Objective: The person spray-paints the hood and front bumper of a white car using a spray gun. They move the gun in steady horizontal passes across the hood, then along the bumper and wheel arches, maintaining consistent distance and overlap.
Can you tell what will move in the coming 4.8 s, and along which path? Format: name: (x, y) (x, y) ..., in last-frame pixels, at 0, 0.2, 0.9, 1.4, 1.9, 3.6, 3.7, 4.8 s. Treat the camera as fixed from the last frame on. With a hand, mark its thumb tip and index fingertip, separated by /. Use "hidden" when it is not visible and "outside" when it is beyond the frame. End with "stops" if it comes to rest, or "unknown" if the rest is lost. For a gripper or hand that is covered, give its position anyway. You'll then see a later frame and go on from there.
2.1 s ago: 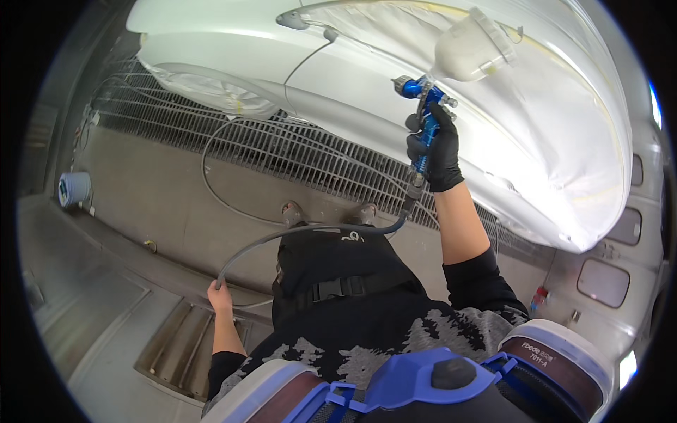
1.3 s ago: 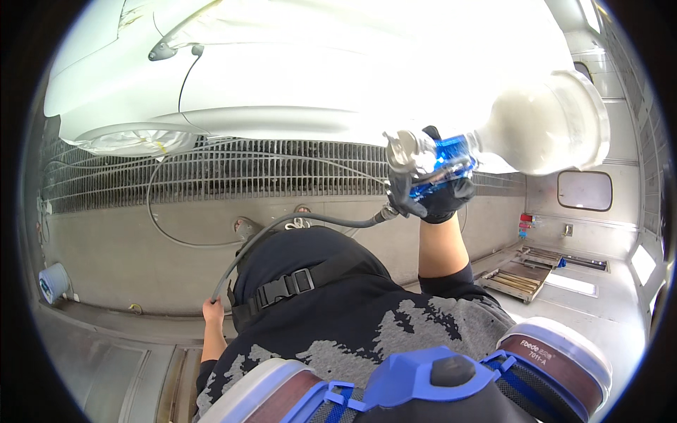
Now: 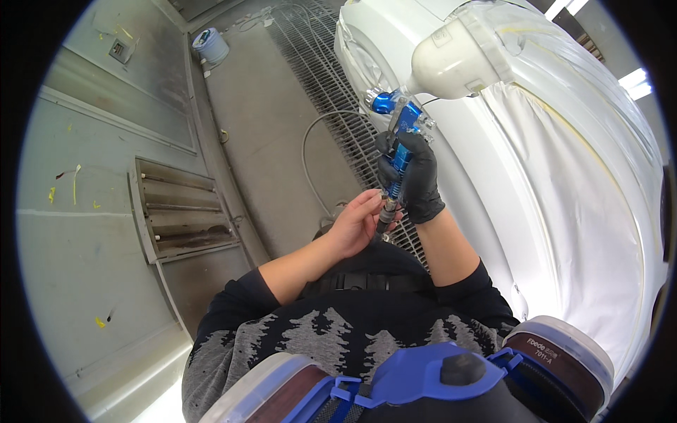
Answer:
blue spray gun with white cup: (409, 109) (434, 115) (594, 307) (581, 319) (576, 312) (544, 268) stops
gray air hose: (381, 231) (389, 227) (426, 280) (419, 286) (416, 272) (384, 237) (383, 238) (392, 251)
left hand: (376, 195)/(387, 194) (398, 209)/(404, 209) (368, 233)/(355, 230) (369, 234)/(355, 229) (375, 215)/(362, 207) (355, 188)/(337, 184) (353, 188)/(334, 185) (329, 186)/(317, 187)
right hand: (402, 133)/(390, 147) (424, 133)/(404, 140) (585, 306)/(577, 303) (569, 320)/(563, 318) (564, 312)/(560, 307) (540, 268)/(527, 265) (538, 264)/(525, 263) (536, 267)/(528, 268)

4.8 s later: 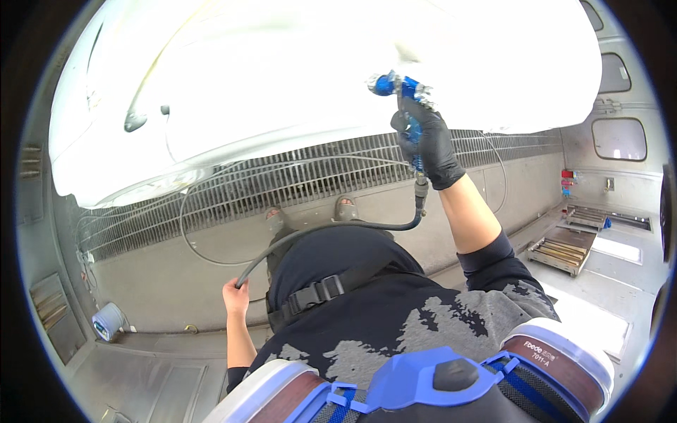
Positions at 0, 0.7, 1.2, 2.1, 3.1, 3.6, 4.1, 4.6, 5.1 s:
blue spray gun with white cup: (408, 89) (541, 120) (529, 126) (390, 135) (277, 169) (249, 184) (310, 192) (369, 183) (306, 204)
gray air hose: (326, 225) (416, 201) (411, 214) (275, 236) (230, 248) (195, 256) (247, 244) (281, 228) (265, 221)
left hand: (246, 278)/(244, 288) (329, 250)/(322, 260) (330, 250)/(317, 266) (208, 279)/(203, 292) (199, 304)/(203, 309) (153, 296)/(153, 300) (212, 297)/(210, 302) (222, 278)/(219, 275) (217, 254)/(213, 259)
right hand: (406, 103)/(400, 115) (540, 123)/(531, 128) (526, 130)/(519, 137) (389, 143)/(376, 158) (273, 179)/(273, 185) (247, 200)/(248, 206) (297, 207)/(296, 211) (362, 197)/(355, 196) (298, 216)/(294, 212)

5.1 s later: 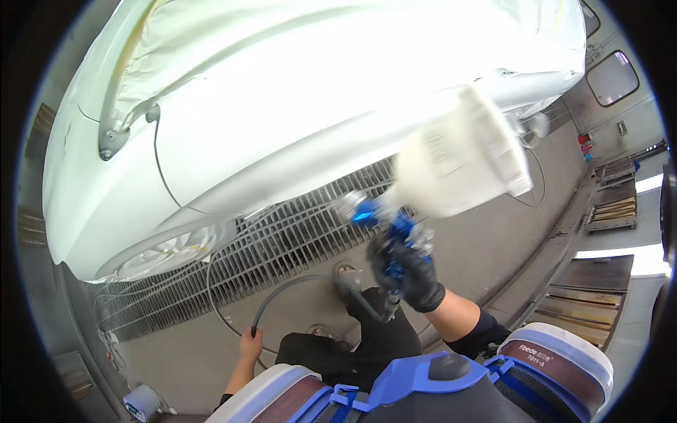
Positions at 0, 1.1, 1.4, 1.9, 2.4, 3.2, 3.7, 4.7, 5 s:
blue spray gun with white cup: (401, 224) (297, 263) (327, 236) (455, 203) (265, 262) (386, 233) (316, 243) (297, 243) (333, 222)
gray air hose: (314, 277) (285, 255) (299, 251) (319, 238) (289, 265) (312, 255) (324, 268) (312, 272) (327, 264)
left hand: (260, 328)/(256, 334) (255, 301)/(253, 302) (265, 300)/(263, 301) (274, 293)/(273, 296) (267, 299)/(261, 297) (273, 279)/(268, 278) (286, 282)/(283, 275) (282, 285)/(280, 283) (284, 284)/(281, 281)
right hand: (394, 246)/(382, 242) (298, 277)/(295, 278) (325, 248)/(322, 247) (443, 201)/(434, 203) (269, 273)/(276, 278) (379, 239)/(372, 244) (312, 262)/(309, 258) (299, 260)/(303, 261) (331, 235)/(326, 234)

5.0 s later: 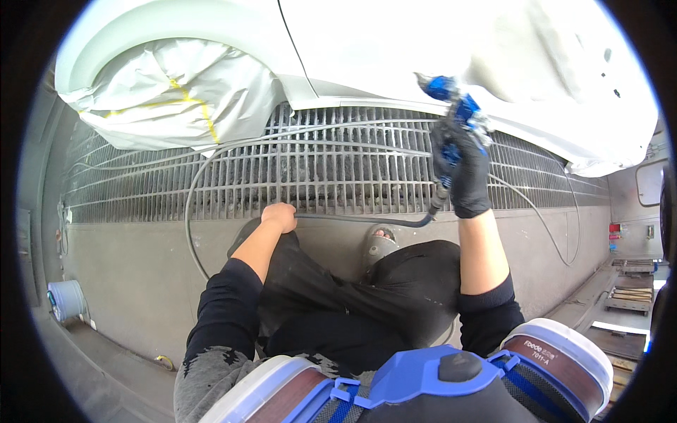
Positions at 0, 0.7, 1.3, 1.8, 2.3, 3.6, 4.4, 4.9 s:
blue spray gun with white cup: (464, 108) (445, 107) (502, 139) (446, 124) (427, 122) (441, 140) (369, 151) (450, 160)
gray air hose: (362, 219) (350, 223) (380, 236) (354, 234) (355, 234) (358, 237) (311, 226) (313, 215)
left hand: (294, 221)/(290, 217) (297, 223)/(291, 218) (310, 225)/(305, 220) (296, 225)/(294, 221) (291, 227)/(289, 224) (295, 224)/(294, 221) (259, 229)/(257, 222) (242, 228)/(231, 231)
right hand: (451, 127)/(440, 126) (433, 125)/(423, 139) (492, 148)/(482, 155) (434, 137)/(430, 148) (407, 153)/(406, 146) (428, 154)/(426, 164) (362, 171)/(358, 172) (440, 167)/(431, 171)

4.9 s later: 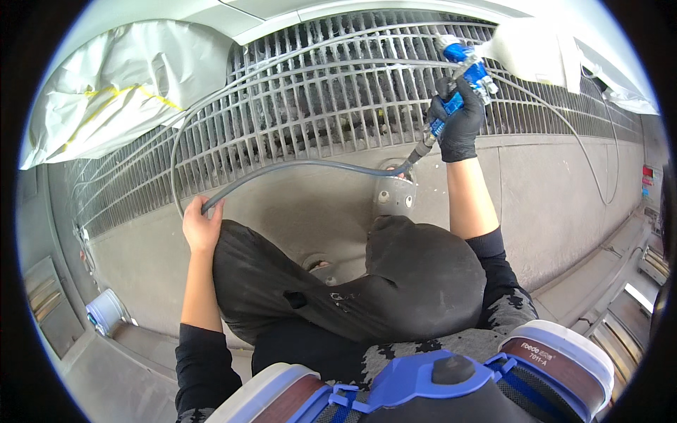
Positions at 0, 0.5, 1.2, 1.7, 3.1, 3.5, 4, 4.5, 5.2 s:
blue spray gun with white cup: (473, 70) (414, 74) (369, 76) (350, 83) (536, 102) (545, 130) (505, 102) (533, 88) (544, 91)
gray air hose: (301, 163) (276, 166) (270, 176) (268, 184) (367, 147) (384, 192) (372, 168) (421, 130) (438, 161)
left hand: (219, 202)/(208, 209) (188, 203)/(188, 217) (192, 207)/(189, 222) (189, 210)/(188, 222) (261, 175)/(252, 179) (284, 167)/(274, 167) (290, 181)/(276, 180) (354, 165)/(337, 169) (371, 169)/(368, 166)
right hand: (459, 81)/(447, 87) (385, 102)/(381, 91) (352, 109)/(348, 102) (344, 110)/(339, 104) (510, 107)/(515, 97) (536, 140)/(527, 152) (496, 111)/(492, 111) (516, 94)/(522, 87) (545, 102)/(534, 102)

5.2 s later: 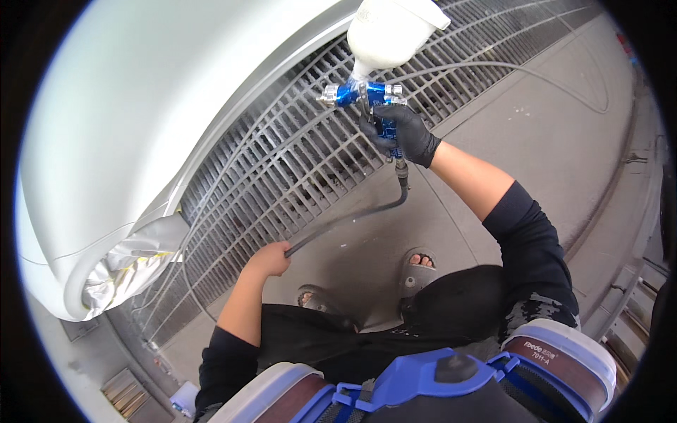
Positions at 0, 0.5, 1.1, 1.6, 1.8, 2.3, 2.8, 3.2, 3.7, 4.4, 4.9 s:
blue spray gun with white cup: (374, 93) (415, 49) (323, 73) (475, 15) (469, 18) (326, 76) (321, 67) (517, 9) (298, 93) outside (330, 0)
gray air hose: (351, 216) (340, 187) (348, 210) (366, 185) (362, 176) (351, 207) (354, 196) (369, 168) (351, 200) (364, 181) (352, 191)
left hand: (287, 259)/(288, 256) (291, 234)/(285, 234) (297, 246)/(290, 250) (306, 226)/(298, 235) (302, 222)/(294, 230) (301, 238)/(287, 243) (303, 234)/(292, 239) (307, 216)/(302, 216) (301, 235)/(290, 237) (302, 225)/(297, 230) (297, 232)/(288, 238)
right hand: (379, 107)/(373, 117) (398, 68)/(393, 77) (331, 116)/(323, 116) (462, 29)/(450, 44) (462, 29)/(444, 42) (329, 109)/(328, 129) (329, 121)/(320, 118) (488, 24)/(477, 32) (299, 128)/(312, 152) (456, 11)/(442, 28) (330, 44)/(334, 74)

